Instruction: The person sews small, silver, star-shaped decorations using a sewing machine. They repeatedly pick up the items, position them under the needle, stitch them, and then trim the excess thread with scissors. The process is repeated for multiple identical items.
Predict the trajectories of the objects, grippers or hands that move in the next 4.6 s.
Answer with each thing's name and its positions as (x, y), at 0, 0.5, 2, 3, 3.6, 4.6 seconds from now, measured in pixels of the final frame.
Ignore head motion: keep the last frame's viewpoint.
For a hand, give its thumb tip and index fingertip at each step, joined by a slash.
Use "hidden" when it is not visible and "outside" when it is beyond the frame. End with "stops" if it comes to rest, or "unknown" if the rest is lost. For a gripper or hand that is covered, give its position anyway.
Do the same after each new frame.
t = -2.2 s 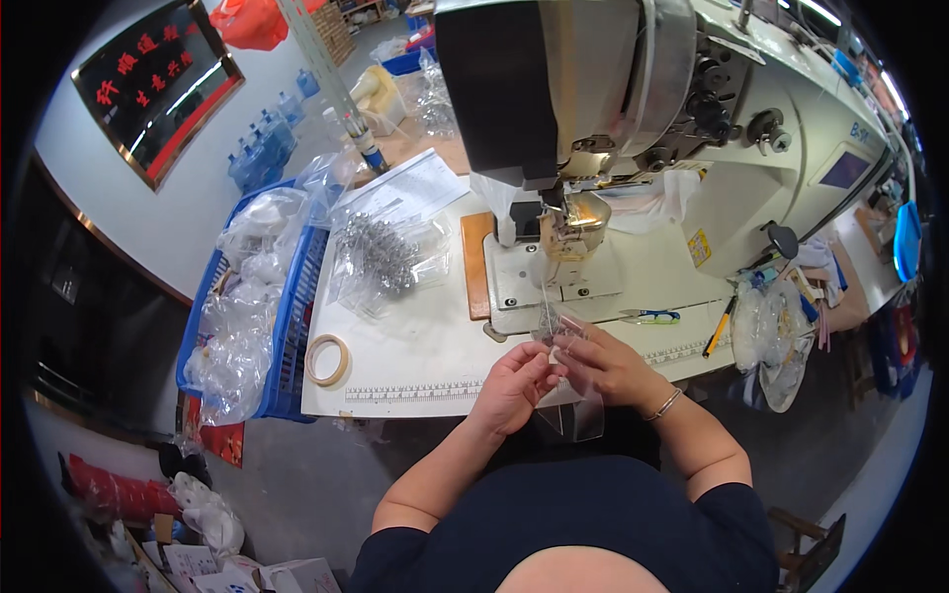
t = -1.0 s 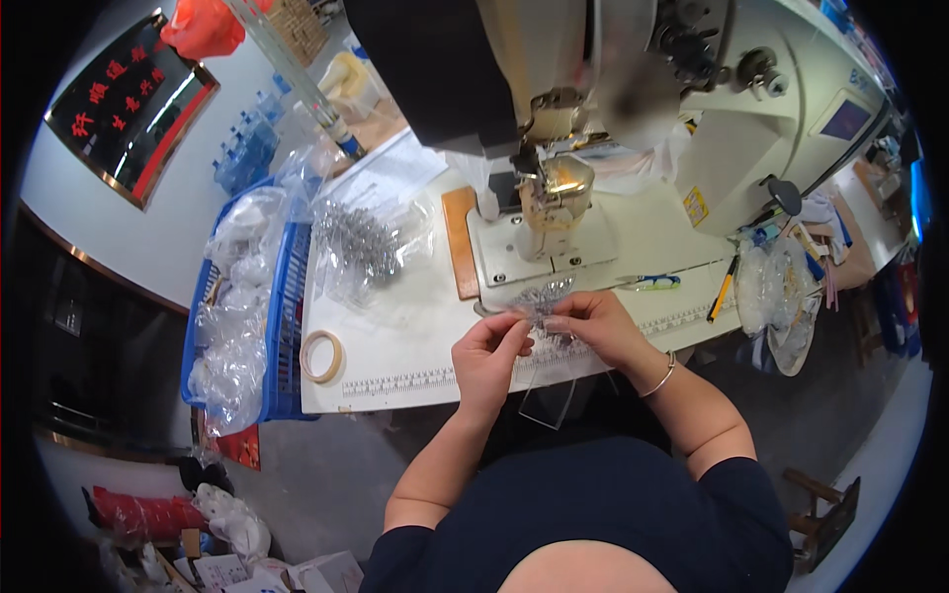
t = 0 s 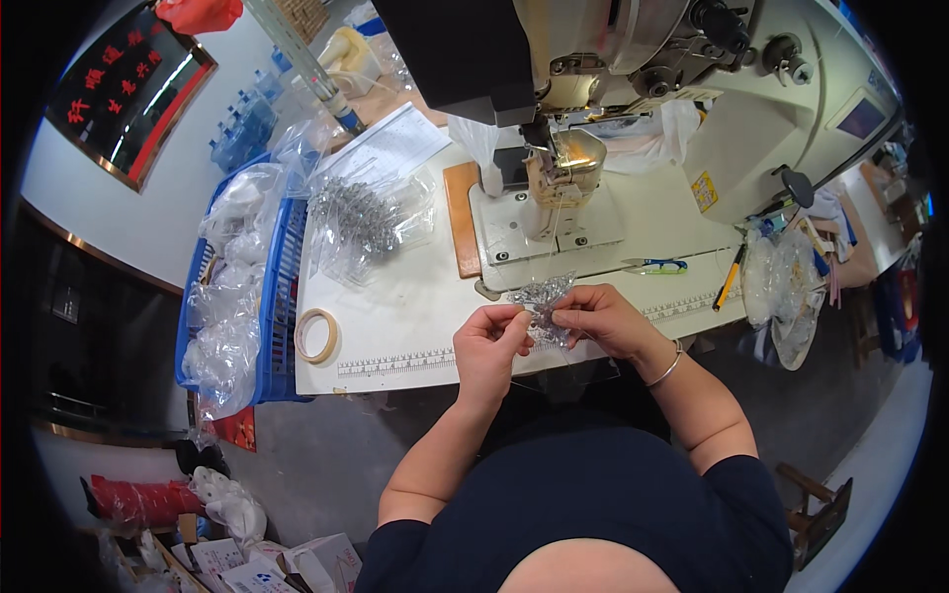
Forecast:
silver decoration on clear plastic strip: (544, 313) (544, 312) (542, 314) (543, 316) (535, 321) (541, 339)
right hand: (557, 315)/(550, 314) (559, 315)/(550, 316) (556, 316)/(550, 317) (558, 320)/(553, 318) (546, 330)/(551, 331) (555, 347)/(560, 338)

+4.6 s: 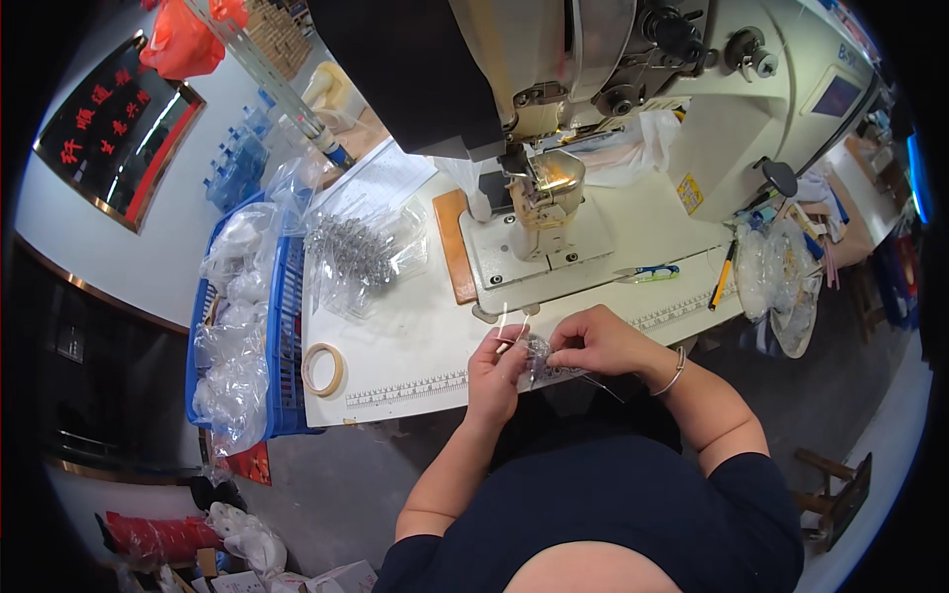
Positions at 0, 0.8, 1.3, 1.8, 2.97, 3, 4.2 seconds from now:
silver decoration on clear plastic strip: (540, 356) (540, 343) (535, 348) (533, 349) (535, 340) (534, 339) (526, 335)
right hand: (554, 363)/(559, 353) (542, 352)/(552, 355) (545, 353)/(547, 358) (543, 357)/(547, 357) (549, 325)/(556, 317) (552, 321)/(558, 311) (580, 281)/(590, 260)

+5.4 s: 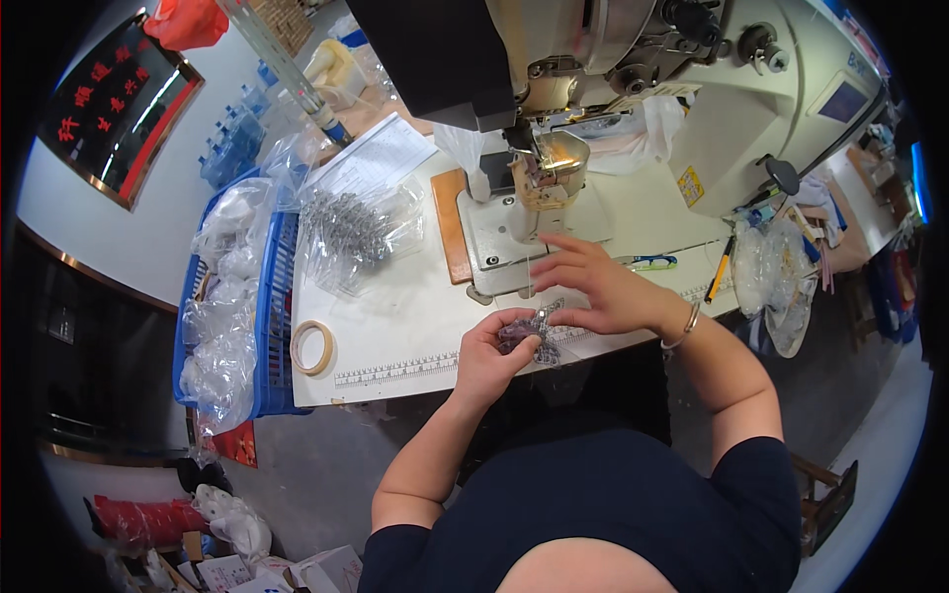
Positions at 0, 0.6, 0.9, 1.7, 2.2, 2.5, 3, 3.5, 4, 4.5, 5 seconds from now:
silver decoration on clear plastic strip: (535, 329) (541, 338) (544, 346) (539, 337) (519, 316) (533, 338) (538, 323) (575, 255) (529, 186) (526, 175) (525, 174)
left hand: (537, 340)/(533, 313) (544, 346)/(542, 322) (542, 360)/(543, 328) (536, 351)/(531, 317) (519, 321)/(511, 298) (533, 338)/(522, 307) (540, 326)/(545, 308) (563, 265)/(567, 255) (514, 173)/(512, 183) (519, 120)/(521, 132) (514, 118)/(515, 132)
right hand: (555, 322)/(545, 292) (562, 333)/(561, 310) (568, 340)/(562, 320) (553, 302)/(554, 274) (540, 340)/(554, 328) (539, 316)/(535, 296) (556, 309)/(569, 296) (604, 247)/(618, 243) (560, 174)/(580, 184) (561, 162)/(579, 171) (566, 156)/(577, 160)

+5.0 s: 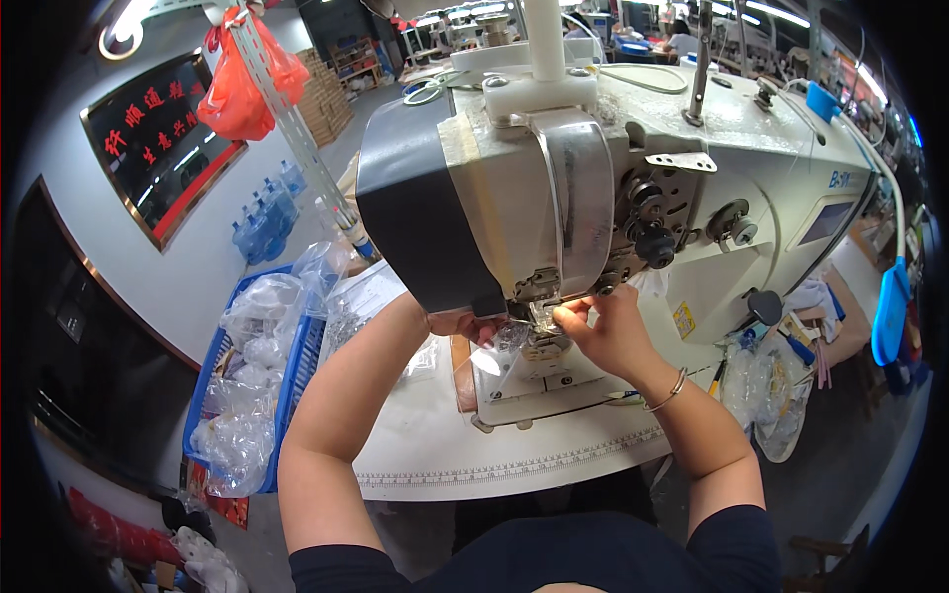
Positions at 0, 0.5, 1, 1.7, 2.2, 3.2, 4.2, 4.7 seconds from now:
silver decoration on clear plastic strip: (525, 329) (526, 332) (526, 425) (513, 439) (507, 461) (518, 466) (511, 459) (504, 449)
blue and green thread snips: (624, 397) (624, 397) (624, 397) (589, 426) (580, 431) (577, 439) (605, 419) (620, 408)
left hand: (518, 279)/(519, 290) (512, 297)/(512, 308) (512, 429)/(511, 434) (505, 450)/(504, 448) (489, 468)/(496, 469) (497, 474)/(511, 472) (492, 473)/(509, 469) (494, 460)/(500, 447)
right hand: (561, 313)/(572, 315) (561, 317)/(570, 325) (574, 416)/(575, 411) (577, 424)/(580, 405) (560, 440)/(540, 444) (569, 427)/(542, 443) (548, 478)/(544, 465) (608, 427)/(610, 388)

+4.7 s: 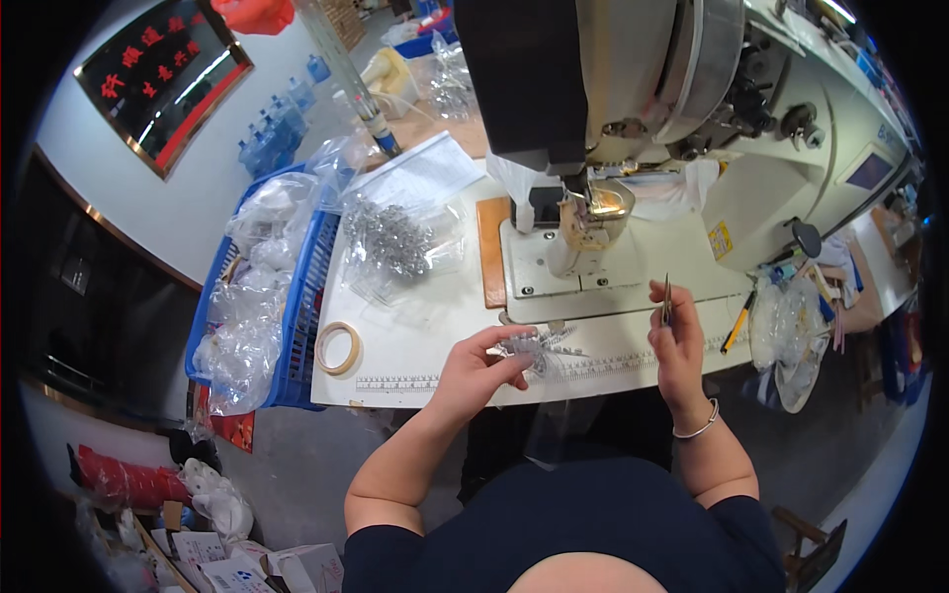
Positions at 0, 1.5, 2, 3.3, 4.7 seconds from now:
silver decoration on clear plastic strip: (537, 348) (560, 336) (552, 354) (523, 333) (530, 350)
blue and green thread snips: (667, 308) (624, 317) (589, 298) (658, 314) (658, 314)
left hand: (526, 361)/(532, 346) (508, 349)/(526, 339) (538, 350)/(546, 322) (498, 333)/(521, 307) (520, 353)/(505, 321)
right hand: (650, 332)/(654, 289) (578, 330)/(582, 312) (581, 322)/(578, 303) (521, 333)/(522, 304) (573, 355)/(569, 337)

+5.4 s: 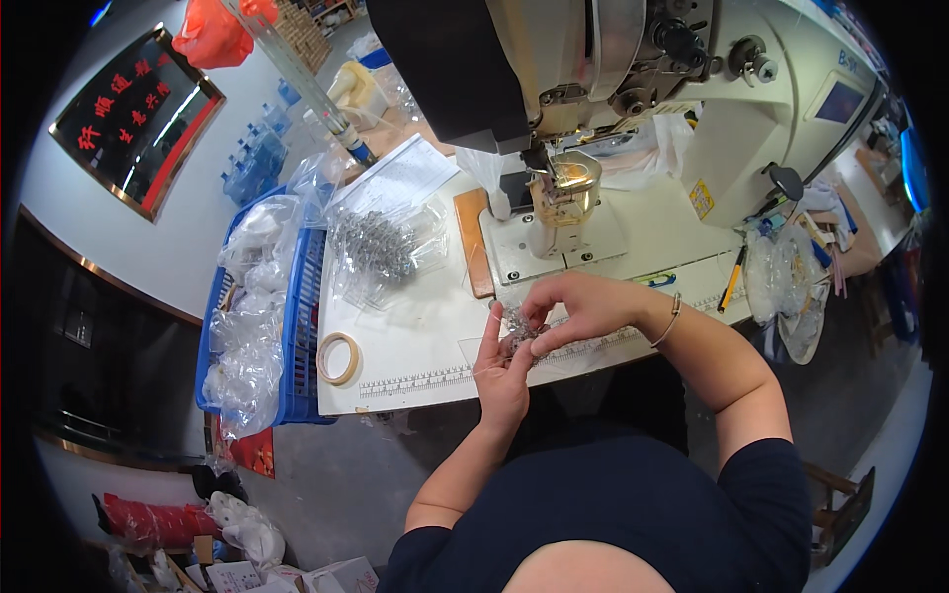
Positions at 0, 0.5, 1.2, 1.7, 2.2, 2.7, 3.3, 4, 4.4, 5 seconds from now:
silver decoration on clear plastic strip: (522, 334) (533, 335) (515, 337) (532, 336) (530, 332) (531, 332) (531, 330) (521, 322) (519, 332) (534, 314)
left hand: (529, 342)/(500, 306) (534, 345)/(525, 330) (506, 343)/(490, 328) (526, 345)/(512, 326) (537, 342)/(520, 319) (536, 341)/(507, 317) (523, 333)/(519, 323) (523, 328)/(517, 316) (517, 332)/(515, 319) (530, 331)/(540, 320)
right hand: (544, 352)/(536, 325) (535, 330)/(537, 317) (564, 333)/(556, 308) (535, 335)/(536, 323) (539, 326)/(542, 322) (540, 324)/(544, 321) (527, 312)/(532, 312) (529, 312)/(533, 310) (585, 305)/(590, 293) (552, 316)/(554, 321)

